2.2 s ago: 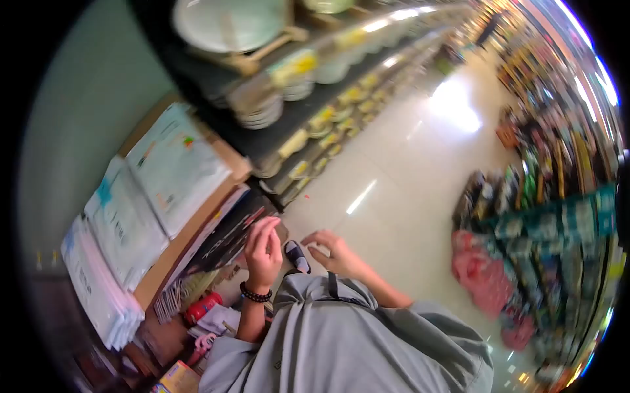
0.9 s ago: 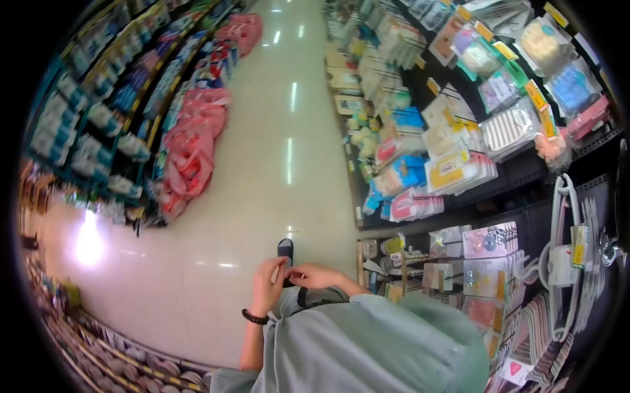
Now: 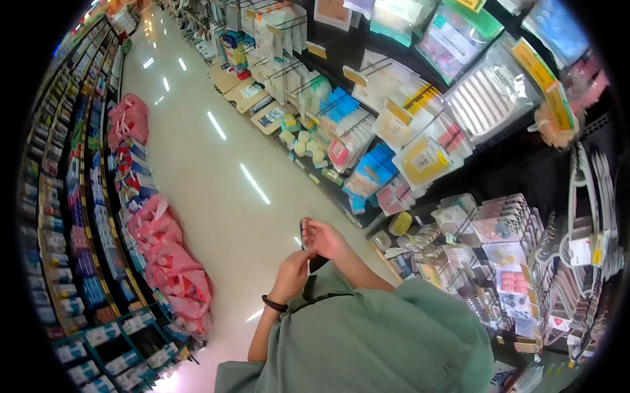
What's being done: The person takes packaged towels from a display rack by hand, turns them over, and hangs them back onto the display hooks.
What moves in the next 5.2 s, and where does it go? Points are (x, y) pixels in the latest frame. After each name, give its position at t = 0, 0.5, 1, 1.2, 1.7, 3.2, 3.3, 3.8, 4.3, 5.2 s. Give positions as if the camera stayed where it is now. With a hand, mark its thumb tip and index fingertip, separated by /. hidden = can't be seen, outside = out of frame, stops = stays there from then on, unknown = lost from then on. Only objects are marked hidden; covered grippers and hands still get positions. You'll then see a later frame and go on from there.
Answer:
white KOS towel pack with orange and green print: (384, 81) (384, 81) (384, 81) (377, 80) (360, 62) (346, 315) (348, 339) outside outside outside
left hand: (305, 259)/(314, 251) (311, 157)/(318, 152) (326, 106)/(331, 104) (319, 98)/(323, 99) (333, 90)/(333, 94) (314, 274)/(326, 277) (325, 296)/(336, 300) (390, 388)/(395, 388) outside outside
right hand: (310, 223)/(304, 221) (333, 126)/(330, 127) (370, 112)/(368, 110) (373, 108)/(371, 107) (341, 111)/(340, 110) (296, 312)/(319, 318) (299, 331)/(320, 339) outside outside outside

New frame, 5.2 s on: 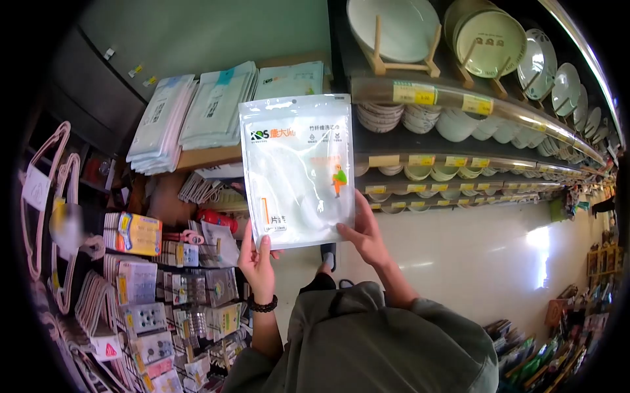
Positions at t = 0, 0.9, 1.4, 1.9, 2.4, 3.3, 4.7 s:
white KOS towel pack with orange and green print: (298, 172) (280, 98) (279, 109) (279, 109) (279, 109) hidden hidden
left hand: (266, 239)/(252, 220) (260, 130)/(255, 122) (292, 182)/(280, 162) (314, 316)/(300, 311) outside outside outside
right hand: (339, 228)/(350, 190) (293, 132)/(292, 112) (293, 200)/(284, 198) (291, 330)/(281, 329) outside outside outside

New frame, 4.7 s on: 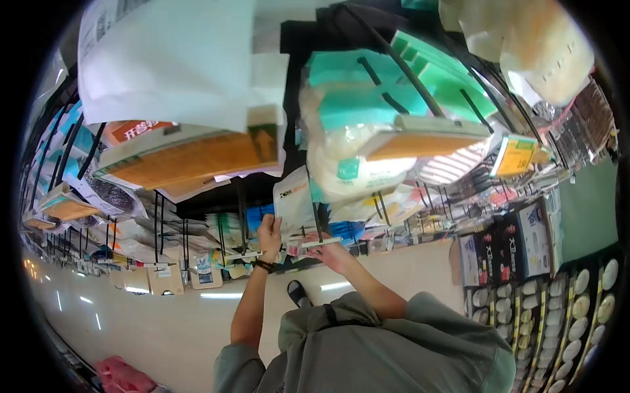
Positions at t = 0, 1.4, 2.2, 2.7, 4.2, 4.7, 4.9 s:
white KOS towel pack with orange and green print: (296, 204) (342, 370) (444, 342) (480, 329) (544, 270) (560, 255) (560, 255)
left hand: (278, 219)/(277, 223) (318, 387)/(313, 371) (433, 347)/(436, 335) (477, 328)/(479, 319) (546, 266)/(549, 259) (563, 252)/(565, 248) (560, 250)/(563, 249)
right hand: (315, 235)/(308, 234) outside/(357, 384) (438, 373)/(443, 361) (465, 362)/(467, 355) (542, 285)/(541, 284) (563, 266)/(566, 268) (559, 262)/(563, 259)

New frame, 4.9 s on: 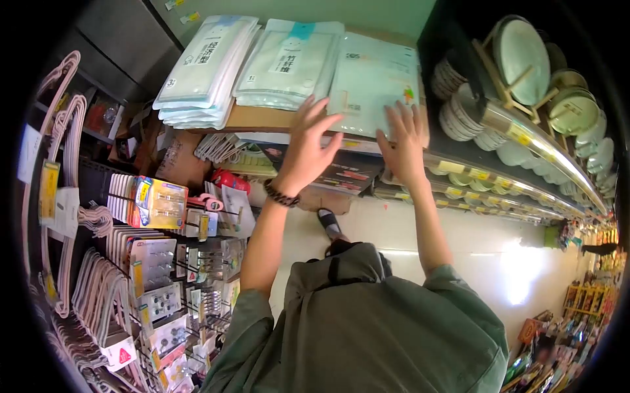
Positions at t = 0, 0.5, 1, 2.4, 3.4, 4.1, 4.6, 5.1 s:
white KOS towel pack with orange and green print: (375, 86) (359, 75) (359, 75) (359, 75) hidden hidden hidden hidden
economy towel three-pack with blue tab: (204, 58) (213, 53) (224, 78) (272, 361) outside outside outside outside
left hand: (339, 134)/(340, 115) (192, 72)/(173, 65) (218, 120)/(181, 101) outside outside outside outside outside
right hand: (383, 133)/(389, 107) (337, 127)/(329, 104) (252, 119)/(240, 116) (324, 365)/(314, 368) outside outside outside outside

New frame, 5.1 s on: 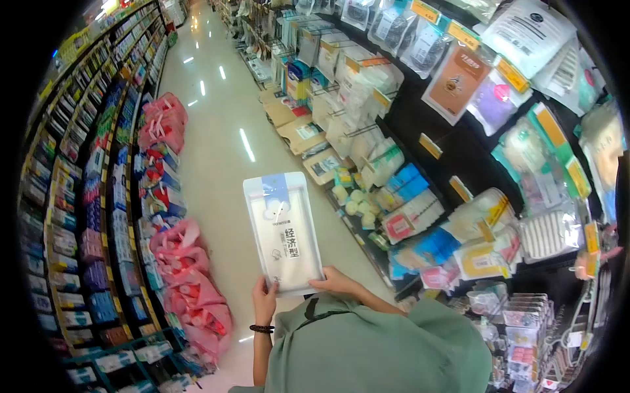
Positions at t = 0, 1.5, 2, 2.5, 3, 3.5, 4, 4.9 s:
economy towel three-pack with blue tab: (285, 234) (349, 143) (358, 150) (365, 147) (363, 145) (380, 131) (391, 129) (403, 106)
left hand: (277, 283)/(274, 277) (319, 141)/(324, 137) (327, 139)/(334, 136) (332, 135)/(339, 132) (330, 136)/(338, 133) (343, 126)/(351, 123) (357, 127)/(362, 122) (407, 116)/(411, 112)
right hand: (310, 283)/(310, 279) (333, 163)/(334, 165) (338, 157)/(341, 159) (342, 154)/(345, 158) (340, 155)/(343, 159) (354, 148)/(359, 150) (367, 143)/(381, 151) (336, 213)/(337, 214)

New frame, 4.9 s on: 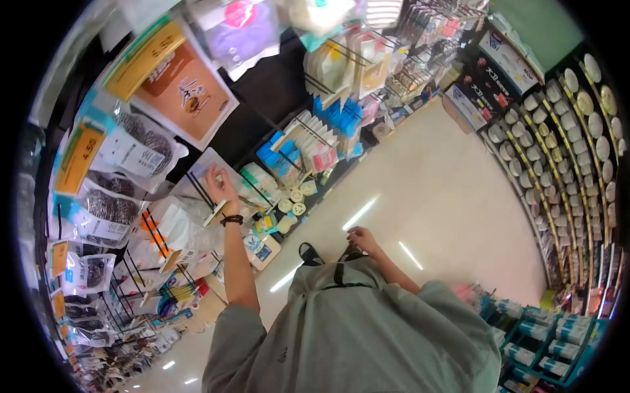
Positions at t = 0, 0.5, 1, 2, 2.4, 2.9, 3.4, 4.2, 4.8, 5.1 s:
economy towel three-pack with blue tab: hidden hidden hidden (501, 21) (501, 21) (501, 21) (501, 21) (501, 21) (501, 25) (500, 35)
left hand: (222, 172)/(214, 166) (200, 177)/(194, 171) (344, 212)/(344, 208) (470, 139)/(470, 138) (495, 121)/(495, 121) (511, 98)/(511, 98) (507, 67)/(508, 66) (510, 28)/(509, 25) (511, 28)/(510, 26) (516, 39)/(513, 32)
right hand: (350, 234)/(347, 232) (382, 229)/(378, 229) (419, 239)/(417, 237) (484, 152)/(480, 152) (503, 126)/(499, 125) (515, 99)/(511, 97) (514, 73)/(510, 72) (515, 37)/(511, 34) (513, 35)/(510, 32) (515, 42)/(510, 37)

